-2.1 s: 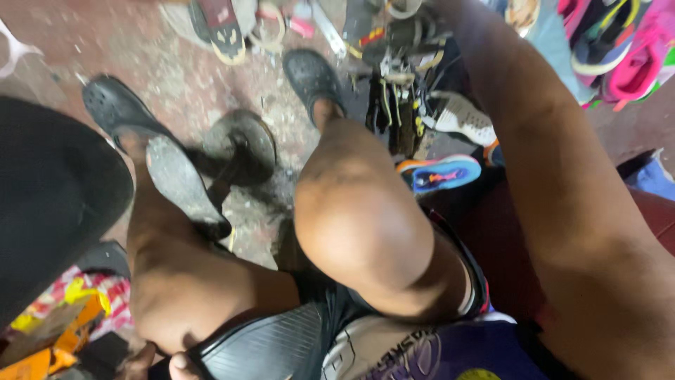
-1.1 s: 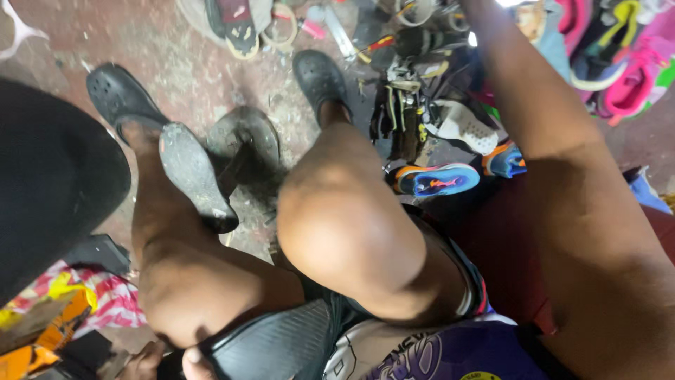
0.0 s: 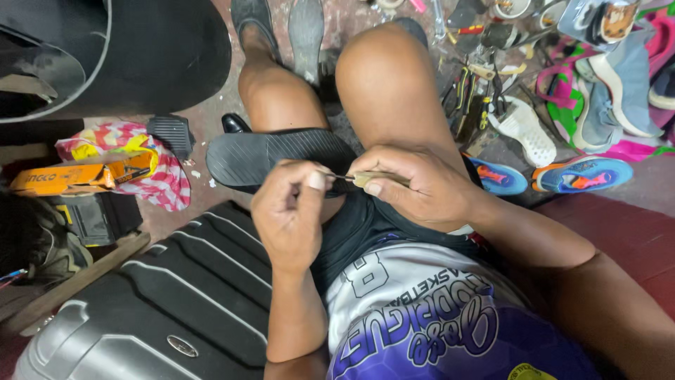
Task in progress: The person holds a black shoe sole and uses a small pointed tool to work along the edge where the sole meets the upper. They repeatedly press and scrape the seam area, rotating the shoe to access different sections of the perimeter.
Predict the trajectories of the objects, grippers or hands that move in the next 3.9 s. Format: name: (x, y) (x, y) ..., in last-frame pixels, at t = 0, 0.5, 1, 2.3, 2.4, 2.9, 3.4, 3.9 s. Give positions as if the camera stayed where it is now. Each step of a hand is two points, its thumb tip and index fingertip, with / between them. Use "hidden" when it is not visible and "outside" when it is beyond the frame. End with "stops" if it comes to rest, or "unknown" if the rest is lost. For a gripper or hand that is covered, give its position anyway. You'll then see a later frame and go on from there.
black shoe with ribbed sole: (276, 157) (276, 157) (277, 162) (287, 171) (261, 178) (279, 164) (281, 158) (283, 156)
small pointed tool with wooden handle: (374, 179) (373, 189) (362, 178) (347, 187) (340, 189) (335, 193) (336, 183) (330, 179)
left hand: (312, 177)/(314, 175) (327, 182)/(317, 166) (242, 168)/(176, 161) (266, 177)/(259, 163) (233, 182)/(237, 164) (238, 170)/(243, 150) (248, 167)/(249, 149) (248, 165)/(249, 147)
right hand: (373, 185)/(359, 174) (378, 171)/(351, 191) (369, 175)/(354, 170) (336, 189)/(321, 173) (333, 191)/(317, 178) (343, 203)/(321, 187) (347, 196)/(322, 181) (336, 189)/(317, 176)

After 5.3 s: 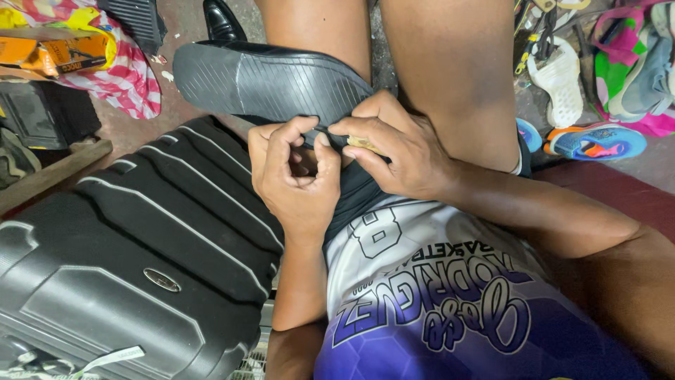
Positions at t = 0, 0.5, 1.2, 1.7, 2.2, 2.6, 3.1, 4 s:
black shoe with ribbed sole: (274, 84) (279, 82) (278, 93) (290, 99) (294, 92) stops
small pointed tool with wooden handle: (360, 142) (357, 144) (382, 138) (371, 145) (373, 142) (367, 136) (356, 131) (377, 135)
left hand: (321, 138)/(312, 123) (312, 135)/(312, 131) (228, 90)/(227, 67) (269, 117)/(247, 84) (210, 107)/(222, 67) (217, 107)/(236, 71) (223, 105)/(240, 77) (217, 108)/(231, 71)
right hand: (349, 153)/(338, 124) (348, 152)/(340, 127) (370, 144)/(359, 120) (367, 150)/(357, 130) (374, 154)/(357, 130) (366, 149)/(348, 126) (360, 144)/(334, 122) (378, 153)/(361, 129)

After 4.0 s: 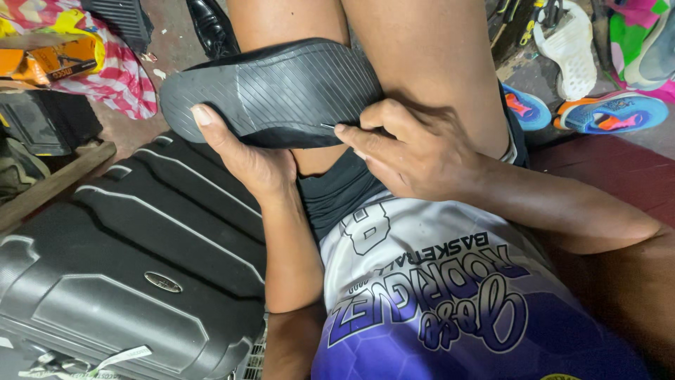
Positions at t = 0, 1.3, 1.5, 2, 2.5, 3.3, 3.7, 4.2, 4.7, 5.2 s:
small pointed tool with wooden handle: (359, 134) (322, 123) (326, 129) (357, 131) (336, 124) (342, 126) (318, 128) (331, 120) (316, 122) (316, 121)
left hand: (196, 119)/(210, 78) (213, 110)/(235, 81) (211, 113)/(232, 80) (209, 117)/(228, 80) (213, 116)/(234, 84) (214, 117)/(234, 85) (212, 110)/(232, 79) (210, 115)/(231, 83) (212, 115)/(235, 83) (185, 138)/(205, 84)
right hand: (362, 152)/(341, 130) (328, 142)/(305, 123) (331, 136)/(311, 118) (355, 144)/(336, 128) (335, 143)/(315, 124) (343, 144)/(323, 126) (330, 136)/(305, 119) stops

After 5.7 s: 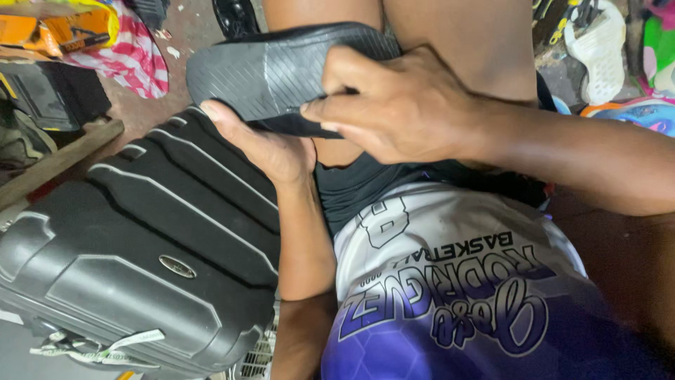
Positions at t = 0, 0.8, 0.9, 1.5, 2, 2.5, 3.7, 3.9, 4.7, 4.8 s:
small pointed tool with wooden handle: (322, 114) (329, 113) (327, 110) (332, 110) (311, 113) (380, 122) (329, 117) (368, 122) (375, 123) (369, 118)
left hand: (207, 116)/(227, 66) (214, 121)/(234, 69) (215, 122)/(234, 71) (214, 119)/(233, 69) (207, 119)/(232, 68) (206, 121)/(222, 73) (245, 103)/(257, 74) (238, 106)/(251, 73) (261, 113)/(264, 79) (261, 112)/(267, 79)
right hand: (342, 127)/(317, 111) (348, 134)/(319, 115) (345, 135)/(316, 115) (349, 132)/(325, 113) (324, 125)/(305, 107) (379, 132)/(363, 111) (344, 135)/(319, 116) (370, 132)/(350, 114) (380, 137)/(356, 122) (376, 138)/(350, 122)

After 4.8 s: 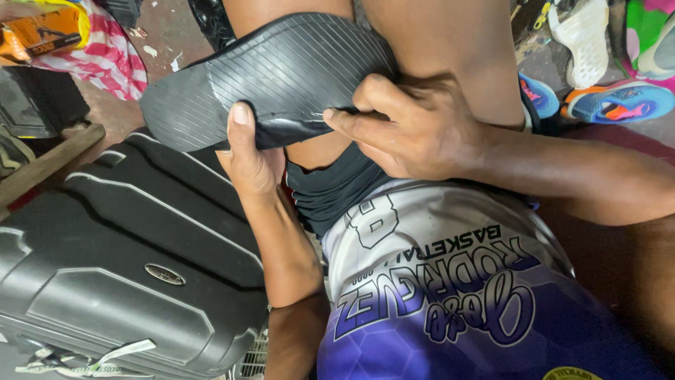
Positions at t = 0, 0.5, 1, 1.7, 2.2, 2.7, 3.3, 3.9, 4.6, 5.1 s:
black shoe with ribbed sole: (269, 82) (271, 82) (268, 83) (272, 81) (268, 84) (274, 85) (253, 130) (265, 116) (286, 89) (275, 85)
small pointed tool with wooden handle: (350, 114) (321, 114) (363, 119) (336, 116) (357, 120) (308, 119) (494, 2) outside (525, 42) (442, 167)
left hand: (239, 111)/(245, 77) (240, 110)/(235, 76) (234, 114)/(233, 74) (235, 111)/(236, 75) (230, 113)/(242, 77) (243, 115)/(247, 81) (230, 161)/(222, 112) (244, 120)/(243, 80) (237, 131)/(221, 86) (285, 187)/(249, 149)
right hand: (359, 134)/(330, 118) (332, 127)/(306, 113) (363, 136)/(341, 121) (339, 137)/(315, 118) (365, 135)/(341, 121) (327, 144)/(294, 123) outside outside unknown

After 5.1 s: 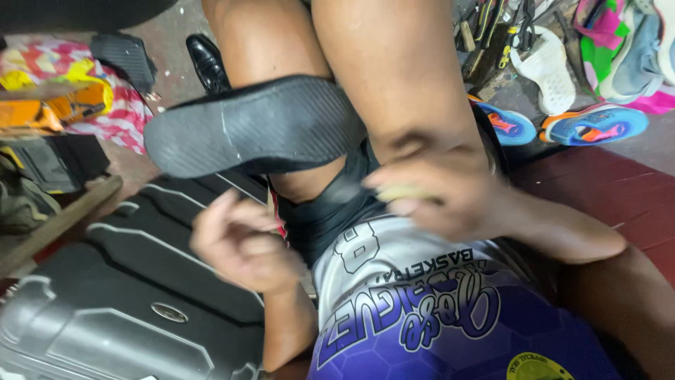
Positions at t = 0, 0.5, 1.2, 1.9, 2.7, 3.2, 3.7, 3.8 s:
small pointed tool with wooden handle: (399, 193) (367, 193) (368, 183) (340, 157) (329, 172) (332, 173) (329, 168) (326, 167)
left hand: (255, 221)/(225, 189) (209, 196)/(222, 192) (239, 171)/(230, 140) (263, 164)/(241, 126) (251, 166)/(227, 125) (252, 165)/(229, 123) (284, 170)/(253, 132) (287, 167)/(258, 133)
right hand: (403, 196)/(388, 170) (372, 202)/(352, 186) (361, 196)/(348, 174) (327, 167)/(322, 139) (333, 185)/(316, 167) (337, 185)/(316, 170) (334, 181)/(312, 169) (331, 180)/(308, 167)

